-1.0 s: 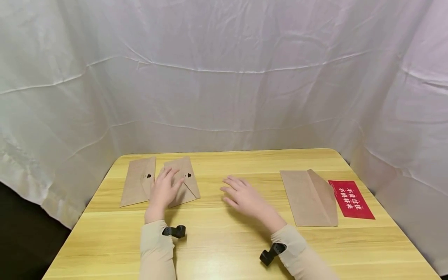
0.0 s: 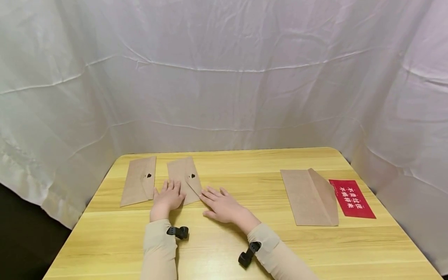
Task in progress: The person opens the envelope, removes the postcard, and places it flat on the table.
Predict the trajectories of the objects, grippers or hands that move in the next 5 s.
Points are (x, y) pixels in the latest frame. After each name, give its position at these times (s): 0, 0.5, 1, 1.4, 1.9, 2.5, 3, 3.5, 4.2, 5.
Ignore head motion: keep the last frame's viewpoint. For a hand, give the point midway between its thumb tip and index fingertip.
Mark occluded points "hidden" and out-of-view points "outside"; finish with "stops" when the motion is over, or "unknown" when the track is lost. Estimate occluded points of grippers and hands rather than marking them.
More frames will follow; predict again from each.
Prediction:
brown paper envelope: (185, 180) (193, 186) (203, 192) (212, 197) (222, 199) (227, 200) stops
left hand: (184, 186) (192, 191) (203, 199) (210, 204) (220, 209) (225, 209) (225, 211) unknown

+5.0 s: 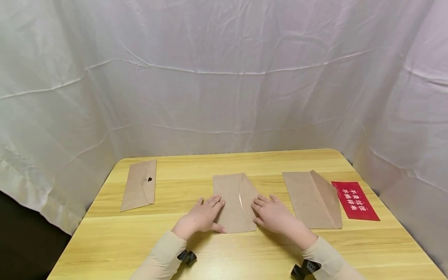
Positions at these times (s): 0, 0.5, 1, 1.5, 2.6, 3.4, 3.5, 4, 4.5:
right hand: (254, 211) (252, 206) (250, 203) (249, 203) unknown

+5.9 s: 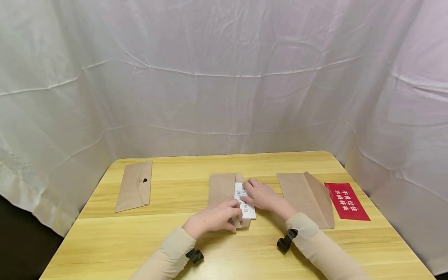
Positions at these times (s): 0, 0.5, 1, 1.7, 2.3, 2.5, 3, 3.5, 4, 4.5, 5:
white postcard with dark text: (242, 201) (242, 201) (244, 202) (256, 200) (265, 200) stops
left hand: (239, 227) (239, 227) (238, 226) (239, 226) (238, 226) (237, 226) (236, 227) (237, 227) (237, 228) (237, 226) (210, 204)
right hand: (243, 191) (241, 186) (244, 186) (256, 186) (263, 186) (264, 186) (266, 186) (265, 188) (263, 188) (261, 186) (247, 183)

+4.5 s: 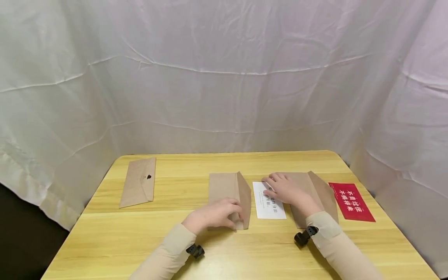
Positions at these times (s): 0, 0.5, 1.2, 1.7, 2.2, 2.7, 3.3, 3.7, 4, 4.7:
brown paper envelope: (139, 182) (139, 182) (139, 182) (139, 182) (140, 182) (143, 186) (144, 198) stops
left hand: (240, 224) (214, 203) (153, 182) (139, 186) (136, 195) (137, 200) (136, 213) (136, 215) (141, 211) (142, 211)
right hand: (265, 185) (251, 181) (209, 198) (188, 204) (176, 207) (162, 212) (153, 220) (151, 223) (151, 219) (147, 198)

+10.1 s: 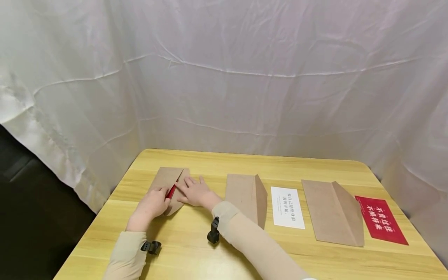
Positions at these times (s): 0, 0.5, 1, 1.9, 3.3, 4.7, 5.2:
red postcard with white characters: (171, 191) (172, 190) (171, 190) (178, 191) (178, 194) (189, 195) (196, 195)
right hand: (177, 190) (176, 194) (173, 197) (185, 193) (184, 178) (199, 183) (205, 183)

